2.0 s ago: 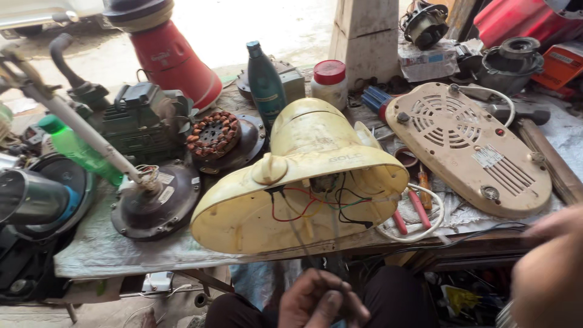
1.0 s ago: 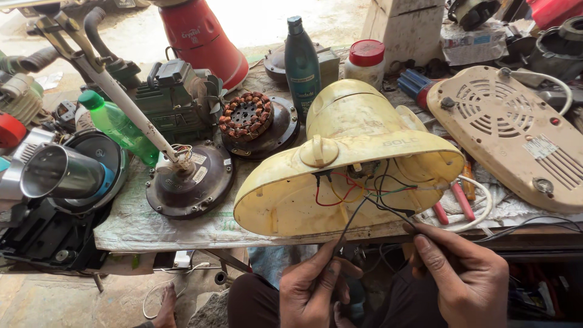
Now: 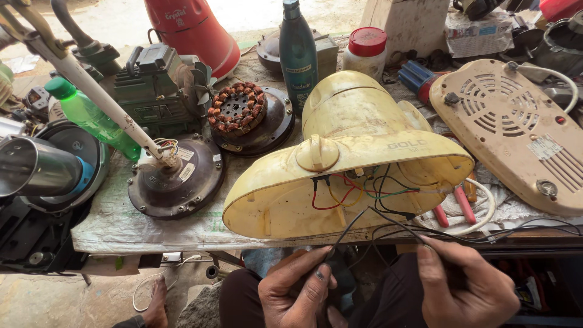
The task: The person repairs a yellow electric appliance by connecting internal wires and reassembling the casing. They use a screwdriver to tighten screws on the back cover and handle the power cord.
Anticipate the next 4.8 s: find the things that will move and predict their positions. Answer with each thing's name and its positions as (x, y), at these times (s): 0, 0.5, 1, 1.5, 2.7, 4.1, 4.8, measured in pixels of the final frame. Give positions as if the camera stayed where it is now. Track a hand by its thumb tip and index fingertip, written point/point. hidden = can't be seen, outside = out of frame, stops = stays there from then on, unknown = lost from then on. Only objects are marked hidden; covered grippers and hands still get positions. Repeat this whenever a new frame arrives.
black test lead wire: (343, 234) (318, 230) (298, 210) (306, 208) (298, 208) (291, 208) (292, 208)
black test lead wire: (403, 227) (385, 220) (357, 200) (359, 199) (442, 209) (463, 209) (465, 202)
left hand: (325, 271)/(325, 250) (309, 263)/(309, 251) (300, 248)/(295, 231) (306, 242)/(301, 225) (301, 241)/(295, 224) (294, 242)/(289, 228) (293, 241)/(292, 234)
right hand: (427, 245)/(432, 241) (412, 239)/(418, 236) (377, 221)/(385, 216) (379, 218)/(386, 213) (456, 229)/(460, 233) (478, 229)/(480, 232) (472, 228)/(492, 237)

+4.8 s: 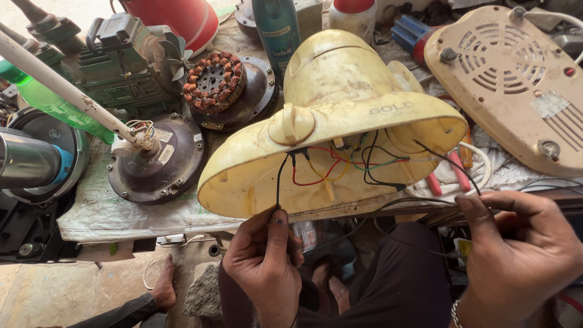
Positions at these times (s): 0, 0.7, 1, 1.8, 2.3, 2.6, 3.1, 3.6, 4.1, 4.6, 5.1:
black test lead wire: (278, 184) (321, 206) (322, 193) (337, 169) stops
black test lead wire: (460, 169) (462, 161) (466, 151) (443, 161) (443, 161) (443, 160) (417, 157) (395, 156) (390, 155) stops
left hand: (280, 217)/(279, 210) (308, 225)/(307, 227) (317, 209)/(311, 209) (336, 185)/(330, 188) (337, 182)/(332, 189) (338, 184)/(333, 187) stops
right hand: (467, 196)/(487, 204) (468, 206)/(486, 201) (478, 210)/(489, 205) (452, 207)/(471, 192) (454, 210)/(474, 196) (457, 209)/(475, 198) (424, 205)/(438, 182) (400, 197)/(411, 177) (394, 194)/(401, 173) stops

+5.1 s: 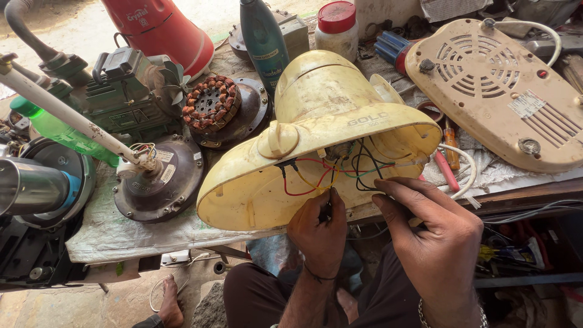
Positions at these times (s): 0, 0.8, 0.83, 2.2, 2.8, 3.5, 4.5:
black test lead wire: (332, 178) (332, 178) (332, 180) (325, 185) stops
black test lead wire: (373, 162) (375, 164) (376, 165) (370, 174) (373, 178) (371, 177) (461, 182)
left hand: (336, 191)/(330, 195) (336, 194)/(331, 198) (335, 195)/(330, 199) (330, 203)/(323, 206) stops
right hand: (379, 197)/(385, 179) (383, 200)/(387, 182) (385, 202)/(389, 184) (389, 217)/(394, 201) (387, 216)/(391, 201) (384, 215)/(386, 199) (490, 218)/(501, 219)

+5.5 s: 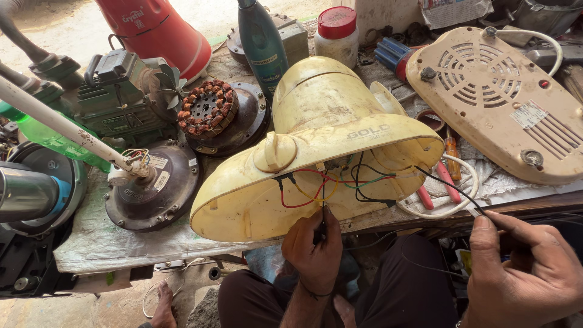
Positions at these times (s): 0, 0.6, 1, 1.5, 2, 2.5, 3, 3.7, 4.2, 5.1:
black test lead wire: (455, 189) (451, 196) (342, 196) (341, 192) (335, 202) (327, 198) (344, 188) (330, 188) (340, 176) (341, 197)
right hand: (483, 219)/(489, 222) (471, 226)/(479, 221) (368, 212)/(379, 205) (367, 210)/(377, 202) (359, 217)/(370, 211) (350, 213)/(360, 207) (367, 207)/(378, 199) (350, 204)/(361, 195) (359, 192)/(368, 185) (364, 206)/(378, 200)

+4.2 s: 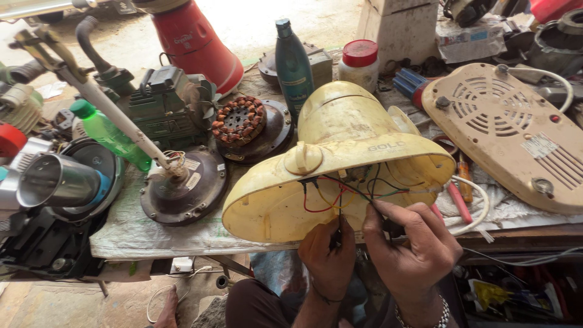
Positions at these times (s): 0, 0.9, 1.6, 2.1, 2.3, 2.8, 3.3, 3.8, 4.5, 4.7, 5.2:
black test lead wire: (357, 190) (358, 210) (352, 198) (346, 189) (346, 190) (350, 188) (380, 188) (370, 184) (414, 197) (429, 206) (429, 221)
right hand: (375, 207)/(383, 200) (379, 220)/(393, 215) (369, 210)/(380, 208) (362, 202)/(371, 201) (357, 200)/(367, 200) (362, 197)/(372, 200) (388, 202)/(397, 203) (377, 193)/(385, 193) (431, 220)/(441, 218) (454, 233)/(464, 237) (452, 244)/(461, 251)

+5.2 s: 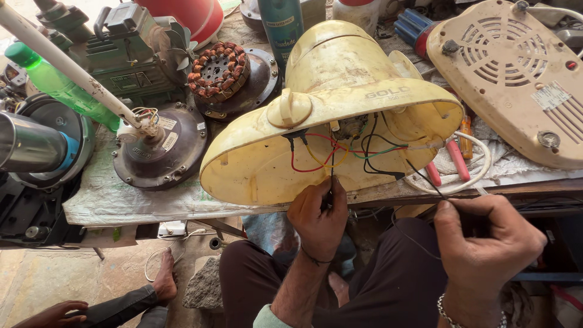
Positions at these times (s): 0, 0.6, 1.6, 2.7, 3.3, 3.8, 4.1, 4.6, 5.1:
black test lead wire: (425, 179) (398, 154) (370, 132) (421, 170) (364, 173) (356, 174) (356, 169) (352, 163) (352, 163)
right hand: (447, 201)/(456, 208) (402, 168)/(416, 170) (369, 143)/(378, 143) (433, 191)/(452, 193) (370, 192)/(379, 191) (357, 191)/(367, 194) (358, 187)/(366, 191) (353, 182)/(361, 183) (353, 181)/(362, 181)

